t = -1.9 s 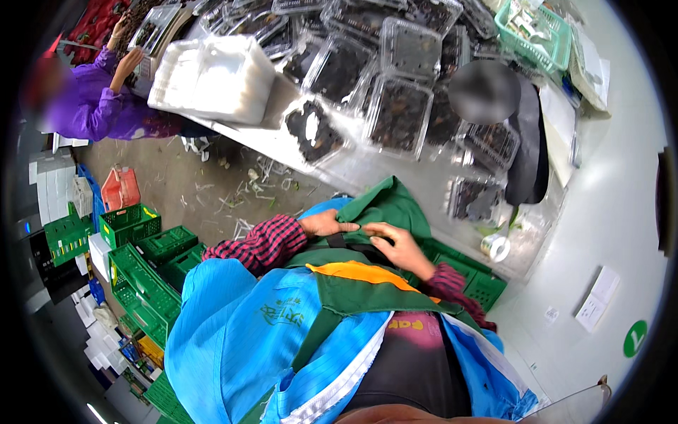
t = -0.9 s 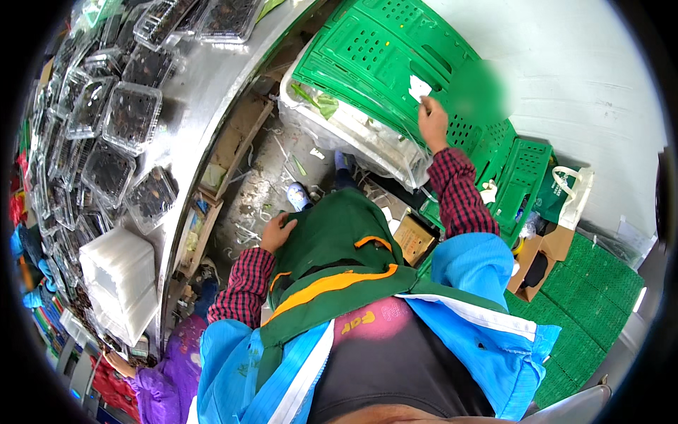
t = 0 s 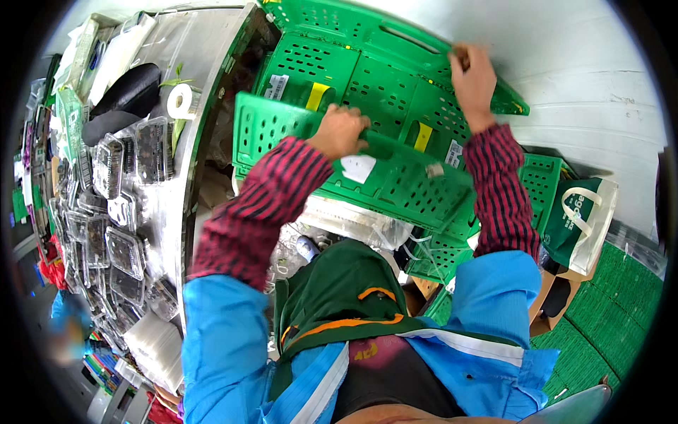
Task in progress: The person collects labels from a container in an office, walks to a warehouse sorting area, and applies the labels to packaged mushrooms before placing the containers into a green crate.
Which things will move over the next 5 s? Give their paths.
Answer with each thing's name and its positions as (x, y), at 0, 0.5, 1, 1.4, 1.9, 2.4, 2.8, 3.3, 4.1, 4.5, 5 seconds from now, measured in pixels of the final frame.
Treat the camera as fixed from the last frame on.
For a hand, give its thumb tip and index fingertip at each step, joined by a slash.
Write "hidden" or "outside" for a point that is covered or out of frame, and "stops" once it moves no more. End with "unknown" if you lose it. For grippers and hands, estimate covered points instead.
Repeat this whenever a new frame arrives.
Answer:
green folding crate: (371, 117) (369, 129) (353, 166) (355, 150) stops
clear box of mushrooms: (155, 151) (155, 151) (155, 151) (155, 151) (163, 159) (285, 112) stops
clear box of mushrooms: (108, 166) (108, 166) (108, 166) (108, 166) (112, 163) (169, 165) (359, 122) stops
clear box of mushrooms: (123, 210) (123, 210) (123, 210) (123, 210) (123, 210) (123, 210) (123, 210) (119, 198) (436, 184) (448, 158) (412, 142)
clear box of mushrooms: (125, 252) (125, 252) (125, 252) (125, 252) (125, 252) (125, 252) (125, 252) (127, 240) (325, 219) (399, 201) (456, 168)
left hand: (363, 150)/(364, 132) (339, 142)/(325, 120) (238, 166)/(221, 146) (132, 174)/(130, 185) (110, 179)/(117, 182) (170, 216)/(146, 194) (237, 200)/(214, 174) (138, 261)/(142, 254) (296, 215)/(306, 184) (407, 193)/(425, 181) (400, 170)/(379, 144)
right hand: (451, 59)/(456, 52) (399, 157)/(418, 137) (515, 179)/(525, 165) (183, 151)/(191, 148) (175, 150)/(183, 136) (317, 112)/(318, 109) (380, 114)/(390, 100) (140, 198)/(149, 192) (447, 167)/(443, 153) (408, 210)/(407, 177) (466, 177)/(470, 175)

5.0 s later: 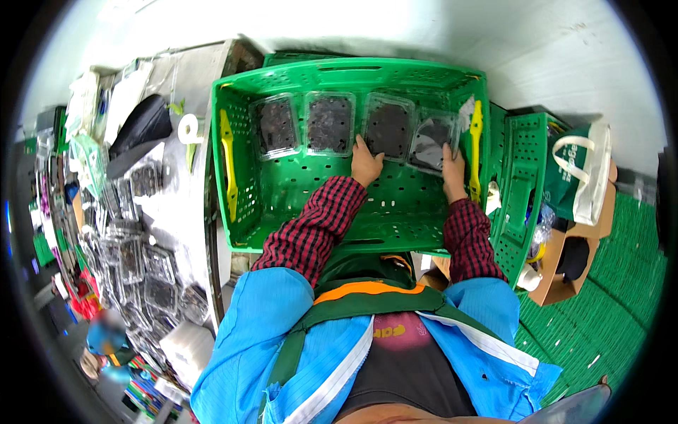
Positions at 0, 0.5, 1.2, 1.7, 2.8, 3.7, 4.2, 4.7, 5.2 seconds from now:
clear box of mushrooms: (329, 123) (328, 137) (284, 186) (342, 132) hidden (320, 133) stops
clear box of mushrooms: (159, 264) (159, 264) (159, 264) (159, 264) (191, 268) (266, 201) stops
clear box of mushrooms: (146, 179) (146, 179) (146, 179) (146, 179) (146, 179) (178, 205) (356, 191) (340, 179) (314, 191)
clear box of mushrooms: (131, 260) (131, 260) (131, 260) (131, 260) (131, 260) (131, 260) (131, 260) (164, 255) (160, 250)
left hand: (384, 155)/(361, 136) (313, 181)/(309, 169) (297, 205)/(273, 174) (228, 214)/(217, 208) (173, 261)/(170, 249) (170, 231)/(164, 218) (330, 209)/(326, 190) (177, 265)/(184, 261) (163, 269)/(161, 262)
right hand: (446, 147)/(452, 145) (327, 133)/(305, 116) (299, 166)/(281, 154) (343, 127)/(360, 116) (189, 253)/(176, 236) (253, 177)/(238, 142) (396, 169)/(384, 167) (344, 186)/(356, 174) (289, 224)/(290, 191)

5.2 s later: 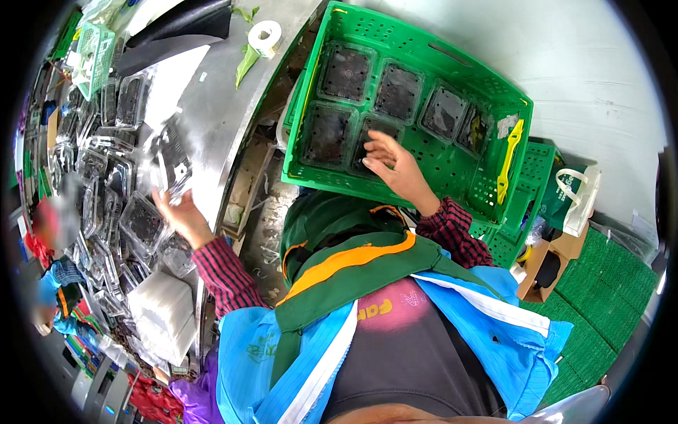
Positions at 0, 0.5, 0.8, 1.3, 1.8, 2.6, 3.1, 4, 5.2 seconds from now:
green folding crate: (408, 114) (408, 114) (408, 114) (408, 114) (408, 114) (420, 98) (421, 79) (363, 112) (363, 112)
clear box of mushrooms: (172, 161) (433, 169) (441, 168) (416, 163) stops
clear box of mushrooms: (143, 222) (143, 222) (143, 222) (177, 174) (321, 223) (442, 186) (442, 186) (442, 186) hidden
roll of labels: (265, 38) (265, 38) (265, 38) (265, 38) (265, 38) (265, 38) (265, 38) (265, 38) (232, 253)
left hand: (163, 190)/(159, 181) (396, 168)/(389, 140) (175, 188)/(153, 199) (180, 187)/(158, 187) (296, 230)/(306, 213) (373, 259)/(372, 244) (347, 292)/(345, 280) (299, 233)/(299, 224) (238, 262)/(241, 237)
right hand: (368, 164)/(373, 133) (454, 158)/(448, 148) (443, 160)/(423, 146) (393, 113)/(388, 103) (338, 211)/(321, 160) (471, 174)/(472, 180) (493, 145)/(490, 135) (289, 50)/(287, 25) (228, 246)/(217, 244)

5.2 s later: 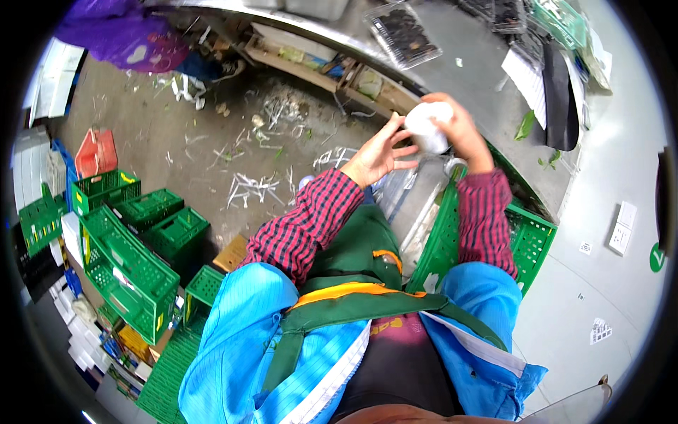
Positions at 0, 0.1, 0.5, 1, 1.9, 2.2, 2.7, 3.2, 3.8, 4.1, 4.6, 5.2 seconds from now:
roll of labels: (428, 125) (369, 166) (296, 253) (296, 255) (303, 256) (297, 250) (258, 222) (467, 105) (487, 95) stops
green and white label: hidden hidden hidden hidden hidden hidden (326, 200) (482, 195) (500, 238) (496, 236) (501, 228) (498, 226)
left hand: (394, 118)/(412, 125) (363, 144)/(384, 149) (289, 236)/(309, 235) (290, 241)/(307, 239) (295, 253)/(309, 247) (291, 250)/(302, 242) (252, 217)/(253, 216) (463, 120)/(477, 97) (506, 213)/(500, 209) (493, 229)/(490, 229) (421, 184)/(419, 181) (415, 190)/(413, 185)
right hand: (433, 120)/(426, 100) (363, 179)/(371, 141) (310, 258)/(311, 246) (307, 255)/(309, 247) (313, 252)/(312, 247) (313, 246)/(311, 243) (336, 199)/(336, 197) (492, 210)/(487, 202) (507, 245)/(505, 243) (505, 245)/(505, 243) (507, 229)/(508, 229) (502, 226)/(504, 227)

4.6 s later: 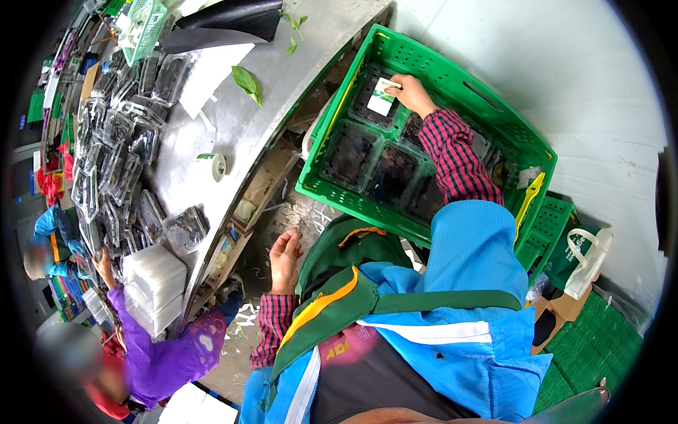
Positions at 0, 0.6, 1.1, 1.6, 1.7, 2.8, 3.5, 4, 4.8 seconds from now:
green and white label: (385, 96) (387, 94) (397, 89) hidden hidden hidden hidden hidden hidden
left hand: (295, 235)/(295, 231) (303, 237)/(301, 232) (303, 229)/(303, 226) (277, 308)/(279, 303) (275, 323)/(276, 318) (283, 371)/(287, 368) (250, 389)/(252, 385) outside/(276, 423) outside
right hand: (386, 90)/(388, 85) (387, 89)/(392, 83) (406, 91)/(399, 78) (184, 307)/(181, 306) (206, 344)/(203, 345) (241, 421)/(242, 422) (229, 422)/(231, 422) outside outside

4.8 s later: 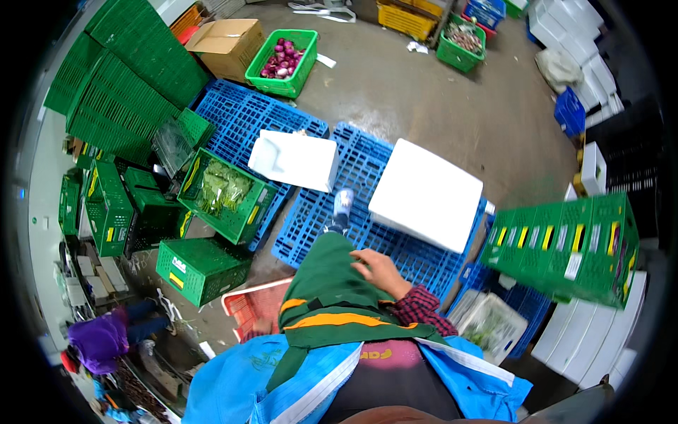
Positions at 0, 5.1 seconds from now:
left hand: (272, 309)/(272, 308) outside
right hand: (357, 266)/(356, 254) outside

